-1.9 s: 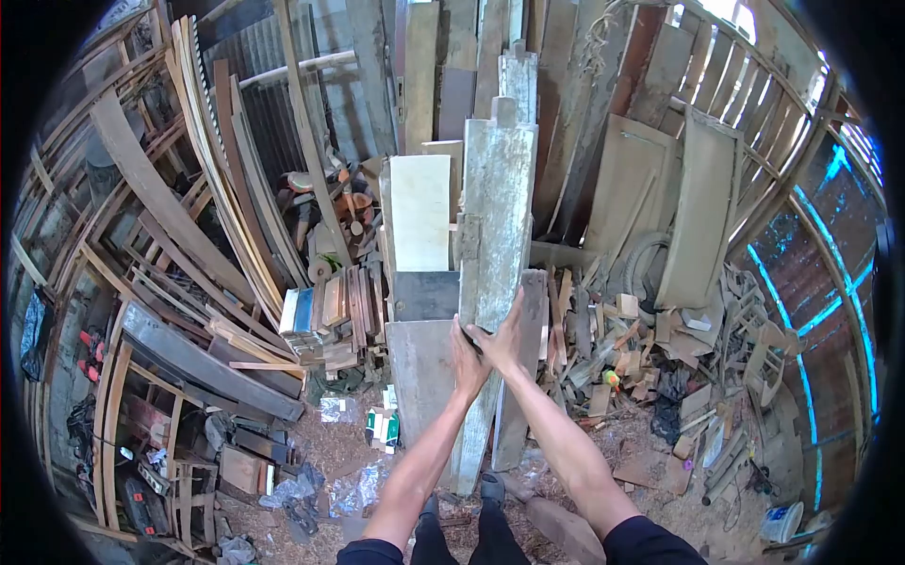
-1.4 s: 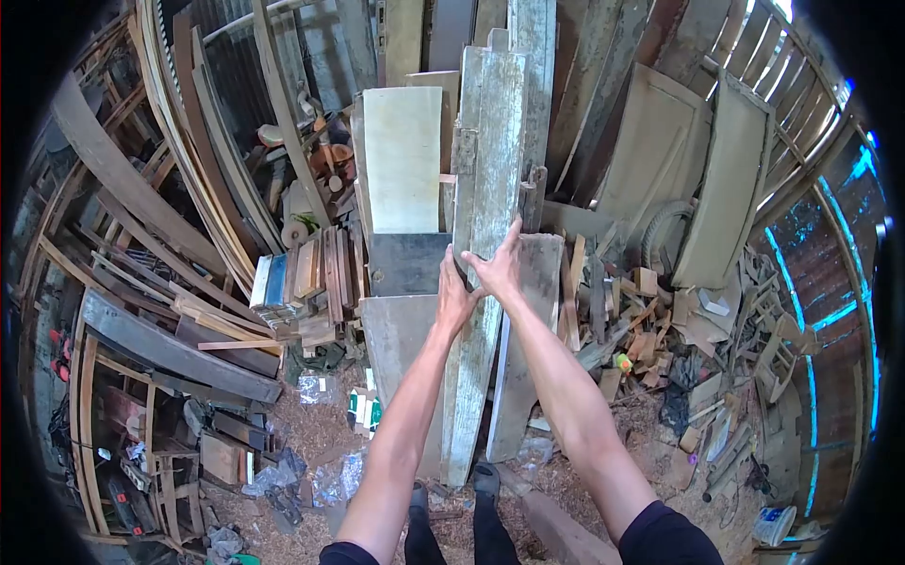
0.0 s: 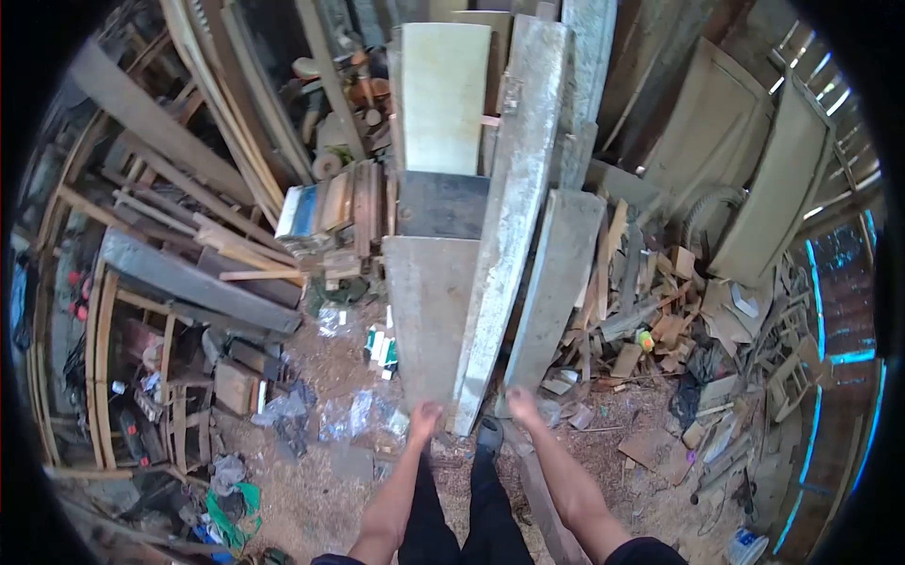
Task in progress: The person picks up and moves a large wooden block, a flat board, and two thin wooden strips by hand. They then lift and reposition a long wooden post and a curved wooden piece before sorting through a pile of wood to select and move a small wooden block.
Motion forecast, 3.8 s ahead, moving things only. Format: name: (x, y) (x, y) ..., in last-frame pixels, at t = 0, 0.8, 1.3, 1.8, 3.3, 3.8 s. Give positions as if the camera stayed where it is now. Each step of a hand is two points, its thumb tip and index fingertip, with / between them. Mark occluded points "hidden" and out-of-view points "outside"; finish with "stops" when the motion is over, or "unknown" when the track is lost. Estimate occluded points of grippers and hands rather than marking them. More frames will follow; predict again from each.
left hand: (440, 409)/(434, 403) (356, 561)/(360, 559) outside outside outside outside
right hand: (508, 389)/(509, 393) (425, 503)/(432, 505) (342, 549)/(344, 542) outside outside outside

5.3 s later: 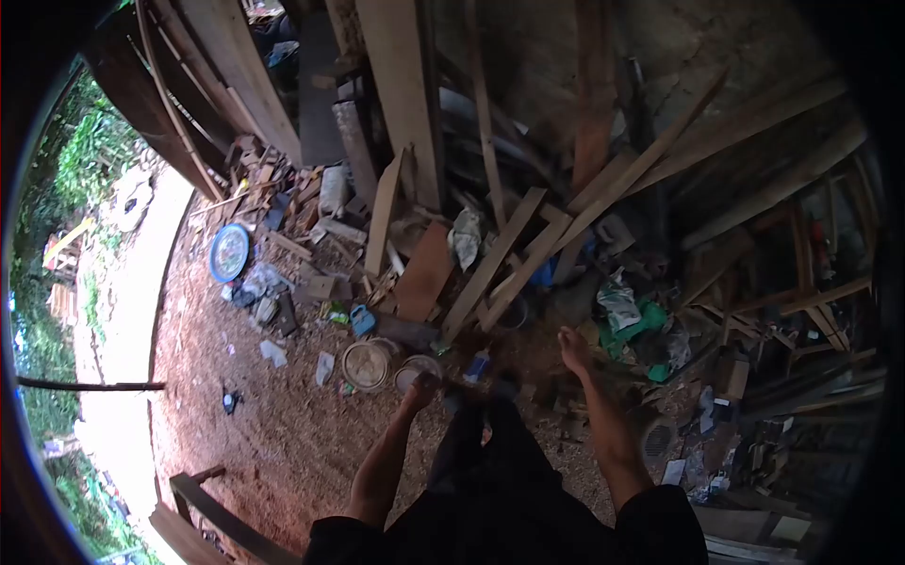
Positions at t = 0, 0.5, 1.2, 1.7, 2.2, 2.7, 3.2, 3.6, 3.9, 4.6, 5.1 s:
long tan wooden post: (601, 202) (601, 202) (637, 177) (668, 171) (709, 208) (789, 325) (770, 511) outside outside outside (785, 553)
left hand: (436, 382)/(434, 377) (502, 307)/(491, 297) (569, 247)/(563, 221) (569, 251)/(565, 232) (597, 312)/(599, 285) (597, 455)/(601, 435) outside/(601, 561) outside outside outside outside
right hand: (562, 332)/(565, 326) (585, 260)/(587, 258) (590, 207)/(596, 210) (599, 220)/(592, 220) (692, 244)/(685, 236) (703, 463)/(707, 438) outside outside outside outside outside

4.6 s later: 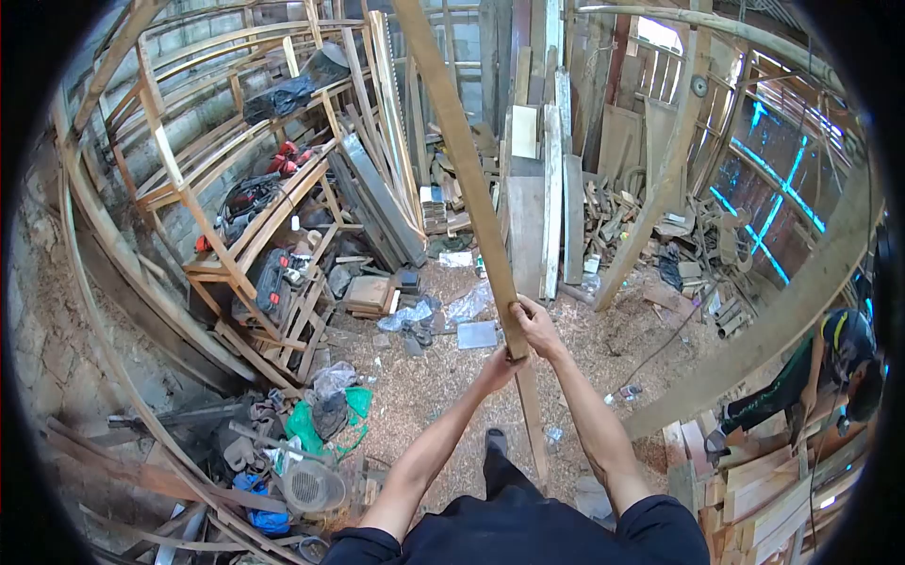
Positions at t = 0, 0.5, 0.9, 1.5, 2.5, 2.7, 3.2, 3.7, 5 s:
long tan wooden post: (478, 205) (470, 165) (453, 135) (439, 94) (419, 86) (412, 82) (404, 83) (400, 88) (389, 93)
left hand: (526, 359)/(522, 348) (501, 249)/(494, 246) (475, 194)/(469, 193) (451, 145)/(447, 145) (425, 117)/(421, 116) (417, 111)/(414, 110) (409, 107)/(404, 107) (407, 108)/(402, 109) (402, 121)/(397, 123)
right hand: (512, 307)/(508, 298) (486, 193)/(483, 190) (458, 151)/(460, 148) (439, 109)/(441, 110) (420, 91)/(420, 90) (412, 87)/(413, 86) (404, 85)/(404, 84) (402, 89)/(402, 89) (398, 106)/(398, 106)

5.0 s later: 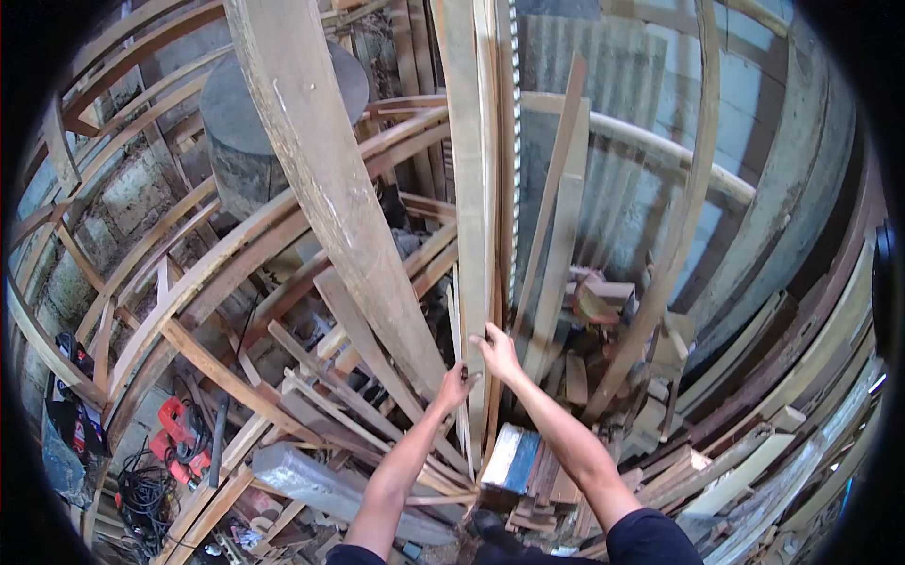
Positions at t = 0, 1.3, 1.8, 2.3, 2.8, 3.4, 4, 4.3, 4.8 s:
long tan wooden post: (471, 240) (489, 277) (489, 277) hidden hidden hidden hidden hidden hidden
left hand: (479, 376)/(468, 365) (446, 464)/(445, 461) outside outside outside unknown
right hand: (474, 339)/(480, 327) (481, 422)/(485, 415) outside outside outside outside unknown

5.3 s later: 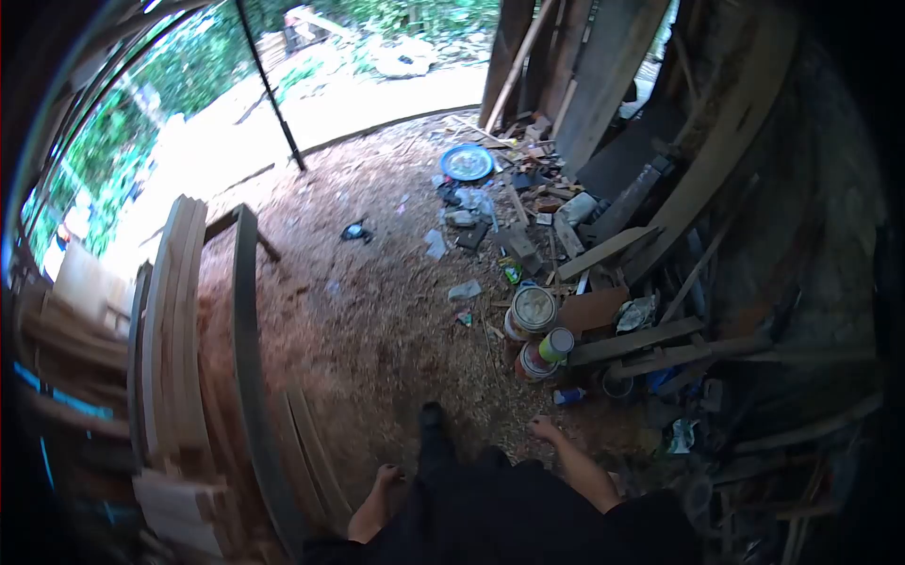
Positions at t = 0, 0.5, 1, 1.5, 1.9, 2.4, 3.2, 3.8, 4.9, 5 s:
short tapered wooden plank: (605, 251) (605, 251) (605, 251) (605, 251) (605, 251) (605, 251) (615, 250) (594, 246) (627, 214) (625, 245)
left hand: (399, 465)/(400, 463) (388, 326)/(391, 330) (381, 275)/(380, 281) (467, 200)/(466, 206) (498, 172)/(497, 177) (550, 170)/(547, 175) (606, 237)/(611, 235) (598, 227)/(600, 227) (607, 186)/(608, 200) (591, 215)/(603, 222)
right hand: (529, 425)/(530, 425) (507, 394)/(506, 399) (497, 286)/(497, 291) (527, 276)/(526, 282) (544, 263)/(543, 270) (597, 222)/(598, 229) (623, 239)/(630, 249) (604, 233)/(608, 235) (608, 171)/(627, 193) (602, 201)/(619, 226)

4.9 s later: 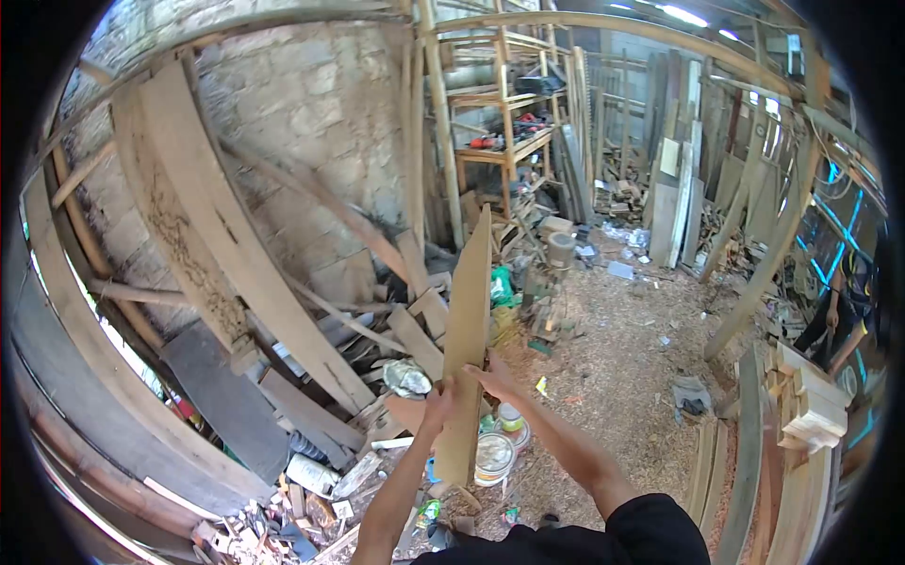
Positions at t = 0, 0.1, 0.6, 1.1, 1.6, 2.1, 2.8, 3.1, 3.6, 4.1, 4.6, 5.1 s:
short tapered wooden plank: (465, 353) (502, 343) (618, 325) (658, 290) (669, 256) (671, 223) (685, 201) (685, 194) (670, 177) (640, 165) (628, 159) (630, 160)
left hand: (453, 379)/(451, 381) (502, 380)/(490, 373) (654, 355)/(642, 342) (666, 288)/(661, 289) (677, 250)/(675, 255) (681, 214)/(680, 219) (688, 194)/(687, 197) (689, 188)/(688, 191) (678, 173)/(676, 176) (645, 156)/(644, 160) (627, 154)/(630, 158) (639, 151)/(636, 147)
right hand: (468, 366)/(480, 343) (510, 360)/(524, 338) (652, 320)/(646, 324) (677, 276)/(674, 289) (686, 243)/(684, 249) (686, 216)/(685, 219) (694, 194)/(694, 197) (694, 187)/(695, 189) (681, 171)/(680, 174) (661, 168)/(660, 171) (648, 145)/(647, 144) (640, 144)/(638, 143)

